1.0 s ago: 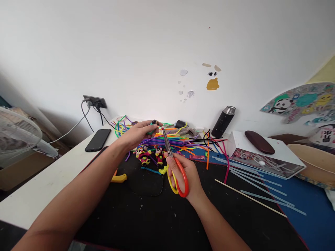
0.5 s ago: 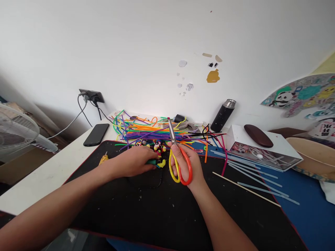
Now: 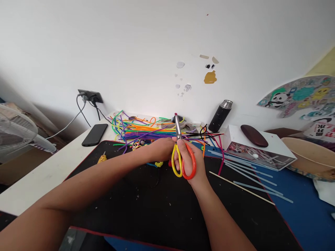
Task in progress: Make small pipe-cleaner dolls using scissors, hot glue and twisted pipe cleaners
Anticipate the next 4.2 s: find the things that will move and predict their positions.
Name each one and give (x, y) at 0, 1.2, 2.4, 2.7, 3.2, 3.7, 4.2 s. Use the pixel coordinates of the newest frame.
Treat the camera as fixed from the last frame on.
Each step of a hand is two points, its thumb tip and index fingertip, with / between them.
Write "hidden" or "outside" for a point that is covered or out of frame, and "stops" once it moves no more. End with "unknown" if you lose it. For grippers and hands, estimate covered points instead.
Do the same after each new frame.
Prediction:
scissors with red and yellow handles: (182, 149) (180, 152) (148, 176) (152, 174) (201, 183) (193, 185) (191, 175)
tiny magenta pipe-cleaner piece: (176, 114) (170, 115) (148, 124) (141, 125) (135, 137) (134, 145) (140, 142)
left hand: (173, 155)/(176, 156) (164, 112)/(167, 117) (148, 125)/(148, 123) (141, 123)/(140, 122) (134, 136)/(138, 136) (131, 142)/(136, 140) (140, 141)/(142, 139)
right hand: (177, 140)/(171, 143) (172, 144)/(165, 143) (138, 181)/(140, 180) (141, 177)/(150, 182) (191, 177)/(195, 175) (187, 178)/(187, 175) (164, 169)/(163, 166)

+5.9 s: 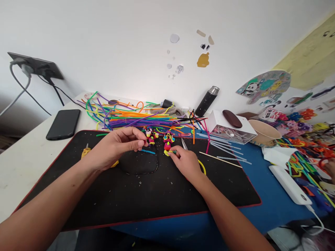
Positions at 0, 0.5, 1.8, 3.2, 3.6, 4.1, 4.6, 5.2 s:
yellow hot glue gun: (99, 159) (99, 159) (99, 159) (95, 146) (168, 128) (185, 134) (187, 137) (184, 142)
yellow twisted pipe-cleaner piece: (167, 153) (168, 152) (168, 151) (156, 151) hidden hidden hidden hidden
tiny magenta pipe-cleaner piece: (146, 143) (146, 144) (147, 146) (91, 110) (141, 132) (167, 141) (163, 138) (154, 129)
left hand: (147, 142)/(145, 140) (148, 143)/(145, 141) (148, 144)/(147, 143) (89, 107)/(95, 106) (141, 130)/(141, 131) (168, 140)/(168, 141) (165, 136)/(163, 137) (156, 128)/(152, 128)
right hand: (170, 152)/(170, 152) (171, 153)/(170, 151) (170, 152)/(170, 149) (103, 154)/(106, 155) (171, 131)/(166, 142) (184, 135)/(174, 144) (178, 138)/(168, 143) (177, 143)/(166, 156)

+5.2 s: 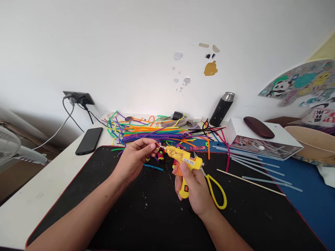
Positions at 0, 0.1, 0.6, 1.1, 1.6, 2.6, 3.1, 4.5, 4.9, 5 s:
right hand: (181, 161)/(172, 174) (180, 161)/(171, 177) (179, 162)/(172, 179) stops

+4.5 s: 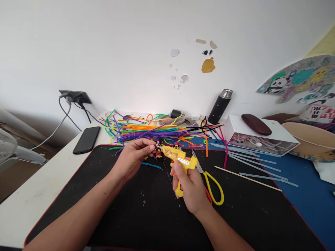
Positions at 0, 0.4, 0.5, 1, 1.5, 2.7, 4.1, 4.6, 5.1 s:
yellow hot glue gun: (180, 160) (179, 161) (179, 161) (161, 169) (120, 185) (122, 195) stops
tiny magenta pipe-cleaner piece: (155, 146) (155, 145) (155, 146) (118, 125) (128, 140) (174, 162) hidden hidden hidden
left hand: (157, 146)/(154, 145) (156, 145)/(153, 143) (156, 145)/(153, 143) (122, 125)/(117, 123) (128, 141)/(127, 136) (173, 161)/(174, 161) (175, 166)/(175, 168) stops
right hand: (175, 160)/(171, 178) (174, 161)/(169, 177) (174, 161)/(169, 177) (151, 178)/(155, 182) (108, 206)/(128, 186) (179, 167)/(178, 166) stops

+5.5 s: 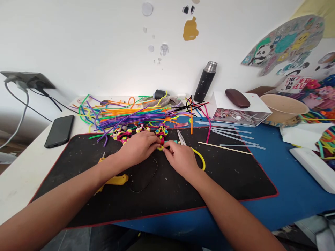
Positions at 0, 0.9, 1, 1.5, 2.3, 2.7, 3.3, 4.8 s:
yellow twisted pipe-cleaner piece: (161, 149) (161, 148) (161, 148) (161, 148) (160, 148) (154, 151) (142, 163) (95, 154)
tiny magenta pipe-cleaner piece: hidden hidden hidden hidden hidden hidden (150, 152) (117, 141)
left hand: (159, 143)/(160, 145) (159, 144)/(159, 146) (159, 144)/(160, 146) (159, 147)/(161, 148) (157, 145)/(158, 147) (153, 145)/(154, 147) (145, 153)/(148, 155) (117, 145)/(121, 144)
right hand: (165, 149)/(164, 148) (165, 149)/(164, 147) (165, 149)/(164, 147) (165, 149)/(164, 147) (165, 147)/(164, 148) (161, 149)/(161, 147) (154, 155)/(154, 153) (140, 163)/(142, 159)

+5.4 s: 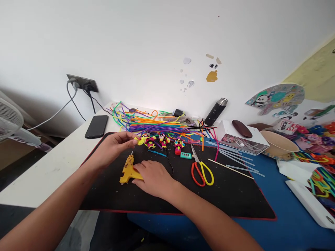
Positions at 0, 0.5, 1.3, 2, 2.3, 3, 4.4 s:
yellow hot glue gun: (129, 172) (170, 141) (188, 144) (186, 146) stops
yellow twisted pipe-cleaner piece: (141, 141) (143, 127) (163, 132) (166, 136) stops
tiny magenta pipe-cleaner piece: (138, 139) (141, 125) (161, 130) (164, 133) stops
left hand: (141, 141)/(138, 141) (144, 127)/(140, 128) (164, 131)/(160, 131) (167, 135)/(162, 134) stops
right hand: (133, 182)/(135, 169) (174, 145)/(171, 146) (191, 140)/(180, 150) (188, 142)/(180, 157) (188, 142)/(181, 157) stops

